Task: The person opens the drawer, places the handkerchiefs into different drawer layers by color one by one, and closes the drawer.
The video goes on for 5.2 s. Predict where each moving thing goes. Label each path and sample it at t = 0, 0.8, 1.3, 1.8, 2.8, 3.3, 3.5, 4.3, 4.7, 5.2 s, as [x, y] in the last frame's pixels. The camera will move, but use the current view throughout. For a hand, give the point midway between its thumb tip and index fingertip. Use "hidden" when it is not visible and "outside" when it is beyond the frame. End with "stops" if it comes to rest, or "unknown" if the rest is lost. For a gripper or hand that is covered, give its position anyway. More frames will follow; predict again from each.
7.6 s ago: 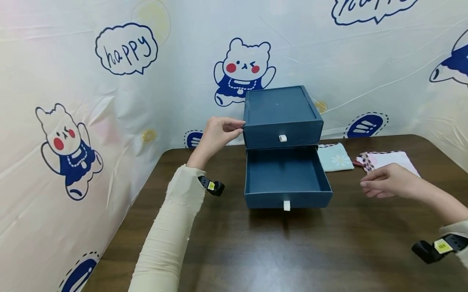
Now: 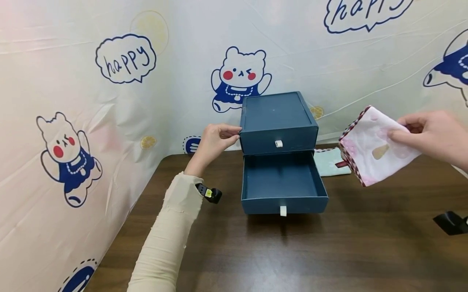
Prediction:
pink and white handkerchief: [376, 147] [331, 153] [301, 157] [272, 162] [264, 177] [273, 185] [275, 188] [282, 186] stops
right hand: [385, 135] [339, 142] [310, 148] [286, 149] [272, 168] [288, 182] [290, 183] [298, 178] [304, 178] [309, 185]

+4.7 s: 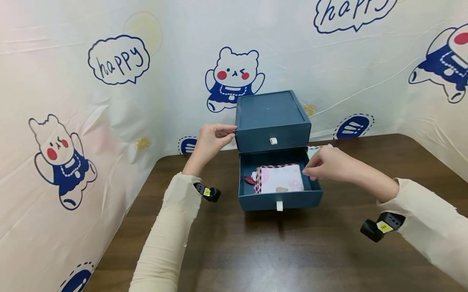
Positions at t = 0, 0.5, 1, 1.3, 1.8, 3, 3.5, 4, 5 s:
blue drawer with white tab: [279, 189] [279, 189] [279, 189] [279, 189] [279, 189] [278, 182] [276, 176] [273, 168] [272, 159]
right hand: [298, 173] [303, 180] [294, 199] [287, 207] [280, 214] [275, 203] [273, 195] [271, 183] [268, 165]

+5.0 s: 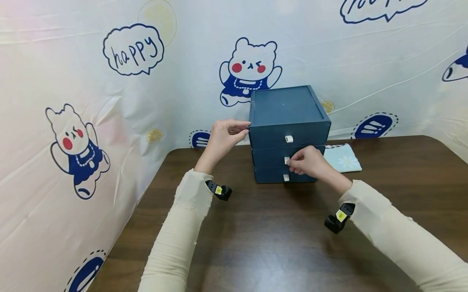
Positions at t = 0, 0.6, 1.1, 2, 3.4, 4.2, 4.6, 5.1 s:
blue drawer with white tab: [285, 176] [285, 176] [285, 175] [286, 176] [289, 189] [290, 193] stops
right hand: [282, 164] [283, 175] [285, 182] [283, 186] [285, 210] [287, 218] [288, 223] [289, 227]

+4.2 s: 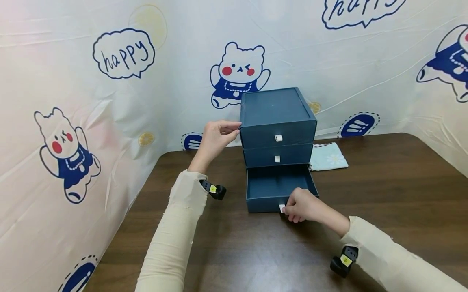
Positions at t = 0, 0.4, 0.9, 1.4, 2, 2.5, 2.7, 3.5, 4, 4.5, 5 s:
right hand: [279, 215] [279, 219] [280, 223] [282, 225] [298, 223] [312, 220] [318, 214] [330, 184] [332, 174] [333, 164] [339, 159]

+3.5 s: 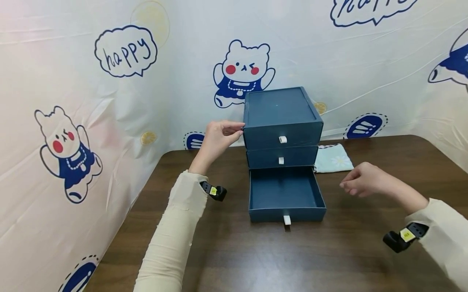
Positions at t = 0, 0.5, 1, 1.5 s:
right hand: [335, 188] [338, 177] [339, 166] [345, 162]

